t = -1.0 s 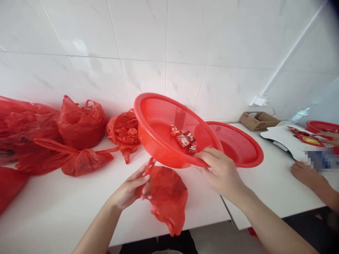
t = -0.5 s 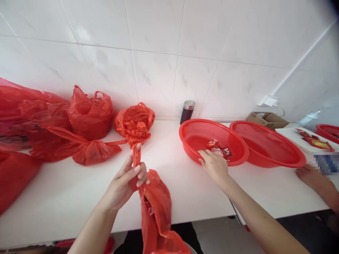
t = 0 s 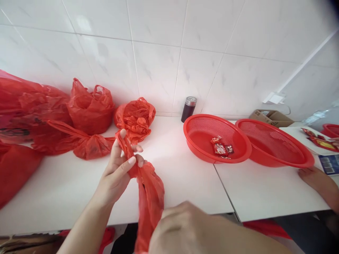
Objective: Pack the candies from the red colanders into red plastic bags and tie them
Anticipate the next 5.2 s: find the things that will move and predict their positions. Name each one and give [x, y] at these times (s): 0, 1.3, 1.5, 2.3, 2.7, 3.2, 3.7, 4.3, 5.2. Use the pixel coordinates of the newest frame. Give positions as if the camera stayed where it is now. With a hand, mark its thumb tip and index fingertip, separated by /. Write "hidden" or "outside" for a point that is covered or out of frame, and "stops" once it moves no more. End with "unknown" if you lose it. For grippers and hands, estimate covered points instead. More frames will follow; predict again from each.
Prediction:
small red plastic bag: [150, 201] [160, 173] [162, 174] [157, 176] [156, 176] [148, 174] [79, 166] [80, 144] [94, 144]
small red plastic bag: hidden hidden hidden hidden hidden hidden [137, 130] [146, 122] [181, 128]
left hand: [135, 156]/[125, 131] [150, 155]/[161, 153] [152, 160]/[163, 151] [140, 165]/[145, 167] [142, 170]/[146, 168] [125, 175]/[127, 175] [89, 166]/[71, 161] [112, 151]/[110, 144] unknown

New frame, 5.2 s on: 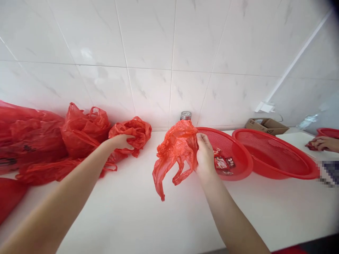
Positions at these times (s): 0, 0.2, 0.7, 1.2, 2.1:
small red plastic bag: [176, 150] [177, 153] [176, 187] [192, 204] [190, 197]
bunch of wrapped candies: [224, 162] [224, 162] [224, 162] [223, 162] [213, 161]
right hand: [198, 134]/[196, 137] [196, 136]/[195, 140] [197, 166]/[199, 170] [214, 165]/[211, 145] [211, 152]/[209, 149]

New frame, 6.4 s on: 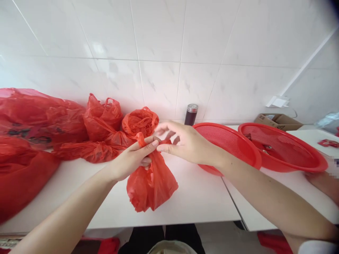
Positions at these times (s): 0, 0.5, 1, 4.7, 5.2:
red plastic colander: [282, 148] [282, 148] [282, 148] hidden [237, 133]
small red plastic bag: [152, 180] [154, 174] [159, 196] [90, 169] [90, 169]
bunch of dark red wrapped candies: [266, 148] [266, 148] [266, 148] hidden [212, 121]
left hand: [160, 143]/[159, 153] [151, 162]/[161, 164] [156, 174]/[169, 171] [191, 153]/[186, 144] [180, 154]/[182, 146]
right hand: [159, 147]/[155, 138] [163, 146]/[152, 145] [167, 166]/[169, 174] unknown

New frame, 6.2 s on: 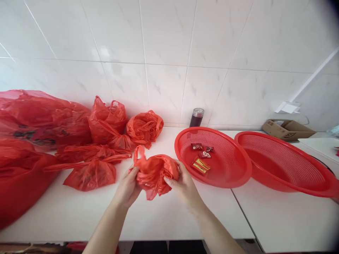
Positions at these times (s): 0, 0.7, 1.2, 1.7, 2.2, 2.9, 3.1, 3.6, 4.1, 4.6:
small red plastic bag: [156, 174] [178, 177] [174, 184] [169, 191] [182, 175] [171, 179] [172, 190] [170, 200] [152, 175] [187, 192]
small red plastic bag: hidden [141, 144] [139, 125] [141, 127] [142, 134] stops
bunch of dark red wrapped candies: [203, 150] [203, 150] [203, 150] [203, 150] [203, 150] [203, 150] [203, 150] [200, 149] [199, 154] [170, 173]
left hand: [140, 164]/[142, 164] [108, 133]/[108, 137] [158, 125]/[157, 122] [157, 128]/[157, 127] [180, 175]/[177, 172] [137, 180]/[128, 175] [167, 194]/[168, 173] [141, 168]/[143, 163] [132, 172]/[129, 168] [156, 154]/[161, 156]
right hand: [166, 176]/[168, 160] [209, 178]/[206, 177] unknown

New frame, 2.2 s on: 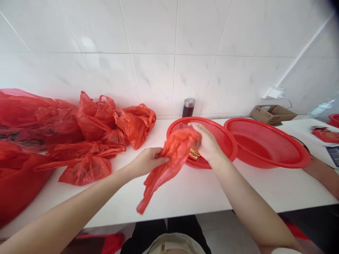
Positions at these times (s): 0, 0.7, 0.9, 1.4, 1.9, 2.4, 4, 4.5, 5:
small red plastic bag: [169, 161] [160, 165] [159, 173] [158, 182] [139, 161] [169, 171] [143, 176] [154, 175] [152, 172]
bunch of dark red wrapped candies: [194, 139] [194, 139] [194, 139] [192, 139] [192, 144] [159, 161] [169, 179] [168, 179] hidden
gold wrapped candy: [194, 154] [194, 154] [194, 154] [194, 154] [194, 154] [194, 154] [194, 154] [189, 152] [151, 178]
left hand: [169, 162]/[167, 160] [130, 171]/[121, 167] [158, 180]/[157, 161] [132, 159]/[134, 154] [123, 162]/[120, 159] [143, 144]/[149, 145] [123, 177]/[122, 176] [134, 198]/[134, 189] [126, 176]/[126, 176]
right hand: [194, 127]/[189, 128] [178, 151]/[182, 160] [161, 156]/[165, 168] [188, 145]/[184, 130] [195, 146]/[189, 142] [157, 159]/[158, 145] [168, 186]/[161, 174] [192, 160]/[187, 152] [157, 196]/[143, 180]

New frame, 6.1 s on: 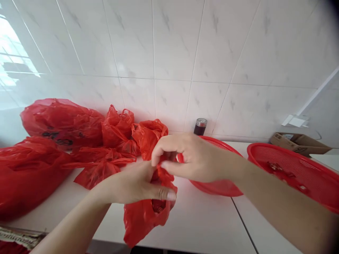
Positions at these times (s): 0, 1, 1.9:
small red plastic bag: [148, 208] [154, 202] [151, 198]
left hand: [173, 189]/[171, 179] [153, 179]/[164, 175] [145, 182]/[144, 187]
right hand: [170, 162]/[156, 170] [163, 178]/[162, 187] [168, 186]/[169, 191]

